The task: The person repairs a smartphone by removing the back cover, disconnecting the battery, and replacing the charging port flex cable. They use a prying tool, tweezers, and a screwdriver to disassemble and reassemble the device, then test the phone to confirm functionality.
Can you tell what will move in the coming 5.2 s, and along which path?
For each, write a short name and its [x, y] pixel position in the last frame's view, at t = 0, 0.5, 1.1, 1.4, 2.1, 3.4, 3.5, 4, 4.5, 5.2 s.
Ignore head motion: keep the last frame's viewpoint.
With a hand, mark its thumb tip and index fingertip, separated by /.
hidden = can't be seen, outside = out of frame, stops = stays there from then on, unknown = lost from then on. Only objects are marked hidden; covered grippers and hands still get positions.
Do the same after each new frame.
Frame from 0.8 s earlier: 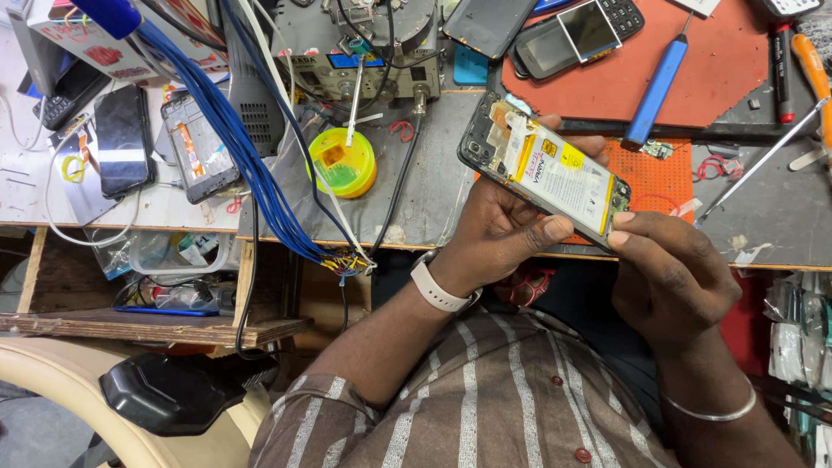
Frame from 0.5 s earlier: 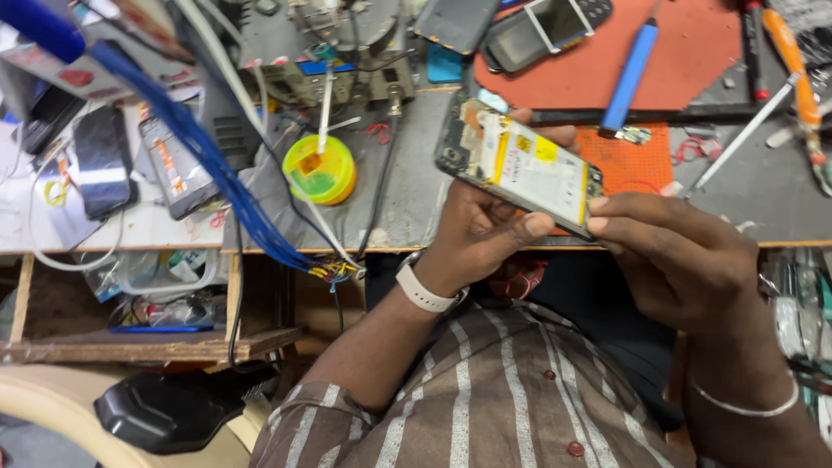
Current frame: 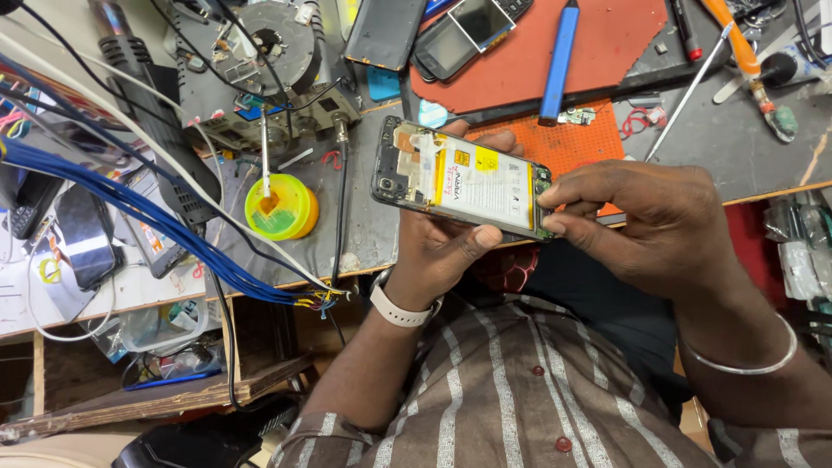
opened smartphone with exposed battery: [462, 179] [451, 172] [402, 156] [396, 154] [392, 151] [436, 159] stops
black plastic speaker module: hidden hidden [488, 197] [488, 197] [488, 197] [467, 205] [468, 203] [476, 196] [473, 191] [493, 182]
tiny dark phone component: [546, 212] [605, 152] [576, 157] [574, 161] [575, 158] hidden hidden hidden hidden hidden
left hand: [498, 235]/[462, 131] [459, 217]/[448, 111] [354, 185]/[415, 128] [350, 183]/[413, 129] [352, 179]/[408, 125] [431, 184]/[394, 113] [433, 192]/[398, 113] [441, 203]/[444, 141] [440, 202]/[468, 178] [454, 191]/[470, 185]
right hand: [551, 220]/[554, 197] [605, 158]/[613, 140] [590, 161]/[591, 149] [590, 163]/[594, 157] [589, 152]/[587, 146] [498, 198]/[486, 182] [496, 198]/[484, 183] [492, 194]/[476, 181] [486, 190]/[475, 173] [504, 174]/[503, 159]

